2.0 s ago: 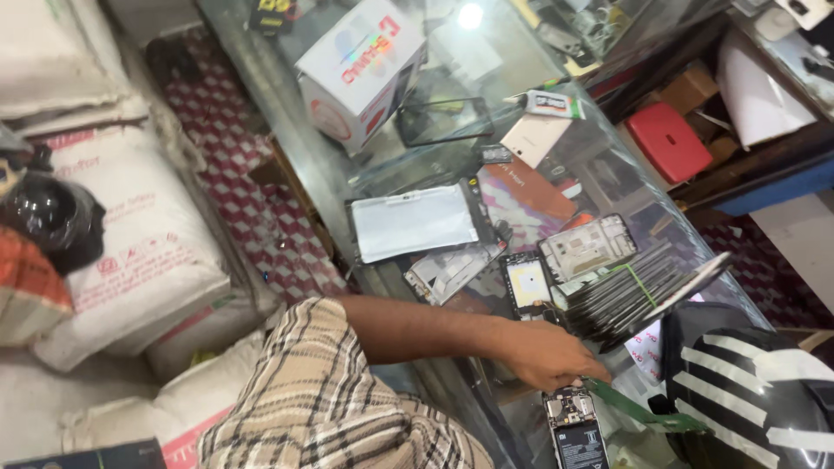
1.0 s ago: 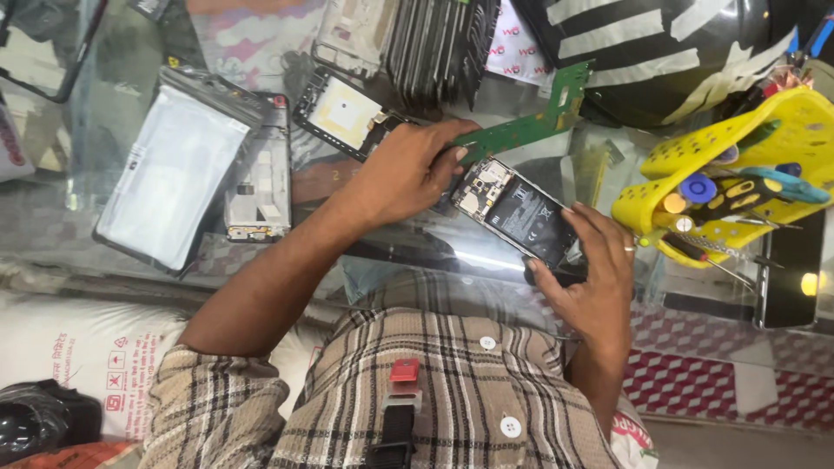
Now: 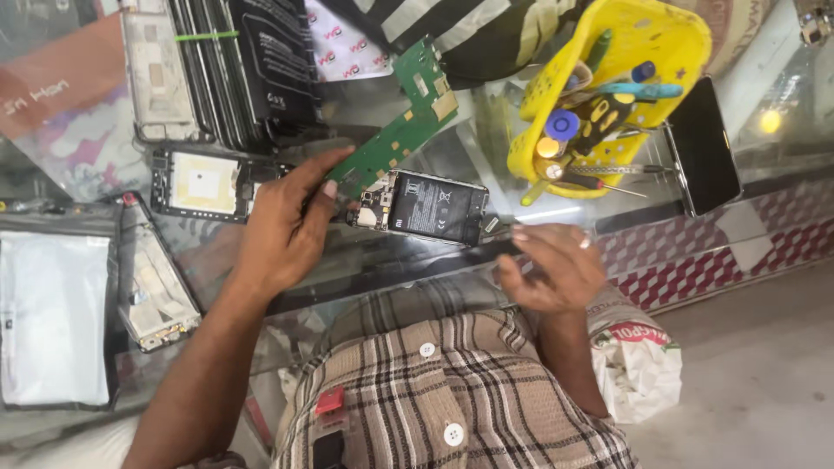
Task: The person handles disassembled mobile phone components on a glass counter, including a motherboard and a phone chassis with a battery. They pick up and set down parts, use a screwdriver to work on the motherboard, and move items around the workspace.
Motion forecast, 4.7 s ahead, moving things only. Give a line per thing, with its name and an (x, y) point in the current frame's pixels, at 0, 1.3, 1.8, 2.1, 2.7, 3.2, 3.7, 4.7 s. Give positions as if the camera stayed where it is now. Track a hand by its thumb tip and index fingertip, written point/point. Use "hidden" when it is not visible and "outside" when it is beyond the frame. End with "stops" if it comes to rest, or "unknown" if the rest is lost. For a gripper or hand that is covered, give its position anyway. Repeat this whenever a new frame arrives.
green L-shaped motherboard: (397, 134) (410, 160) (404, 160) (407, 162) (406, 173) (409, 193) (413, 197) (415, 189)
red and black screwdriver: (586, 182) (586, 182) (586, 182) (586, 182) (640, 197) (675, 276) (496, 266) (392, 279)
left hand: (332, 184)/(348, 151) (347, 198)/(366, 162) (344, 202)/(361, 153) (345, 199)/(362, 154) (382, 226)/(370, 161) (375, 232)/(373, 176) (379, 241)/(376, 180) (370, 240)/(380, 179)
right hand: (506, 249)/(524, 231) (548, 213)/(567, 184) (612, 203)/(660, 171) (621, 208)/(634, 194) (689, 210)/(676, 201) (625, 298)/(625, 270) (477, 245)/(470, 216) (386, 262)/(382, 241)

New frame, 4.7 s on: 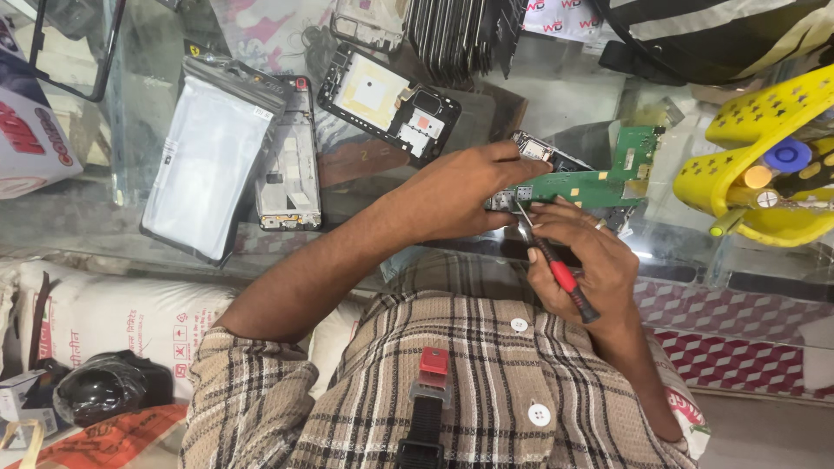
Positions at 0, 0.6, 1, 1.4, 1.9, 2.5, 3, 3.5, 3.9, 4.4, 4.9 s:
green L-shaped motherboard: (580, 188) (581, 186) (583, 167) (594, 156) (652, 174) (661, 181) (661, 216) (676, 187) (627, 194) (620, 150) (607, 134)
red and black screwdriver: (555, 266) (559, 259) (534, 262) (538, 272) (595, 252) (617, 291) (641, 295) (655, 288) (670, 280) (724, 253) (705, 253)
left hand: (510, 222)/(547, 167) (509, 221)/(546, 164) (514, 205)/(553, 143) (518, 209)/(554, 136) (573, 220)/(624, 151) (600, 231)/(627, 163) (620, 258)/(635, 200) (619, 219)/(631, 181) (562, 200)/(586, 183) (566, 171)/(583, 149) (556, 184)/(573, 144)
right hand: (531, 247)/(538, 226) (533, 244)/(537, 222) (517, 239)/(521, 227) (537, 241)/(532, 221) (591, 222)/(599, 208) (625, 237)/(631, 228) (643, 233)/(654, 222) unknown

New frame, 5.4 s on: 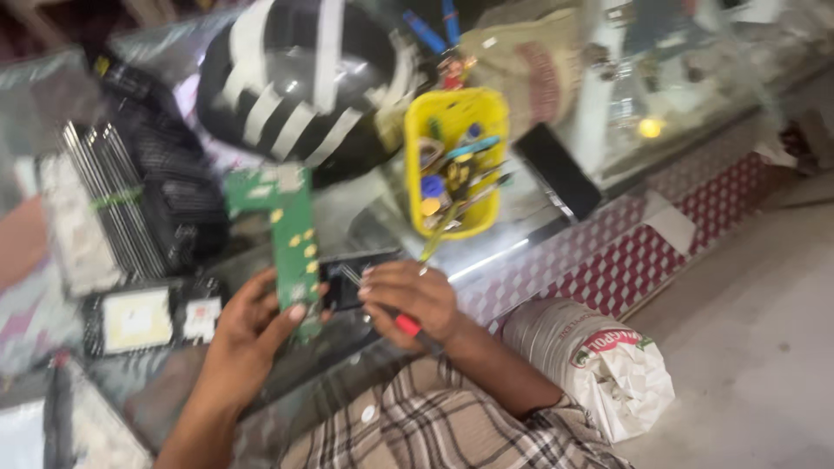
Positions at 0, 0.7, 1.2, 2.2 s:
green L-shaped motherboard: (292, 241) (291, 235) (289, 232) (338, 187)
red and black screwdriver: (396, 317) (404, 317) (406, 320) (462, 224)
left hand: (304, 306)/(300, 263) (307, 307)/(296, 258) (308, 313)/(295, 258) (362, 260)/(326, 207)
right hand: (369, 298)/(368, 288) (372, 304)/(374, 292) (376, 305)/(375, 297) (427, 223)/(426, 216)

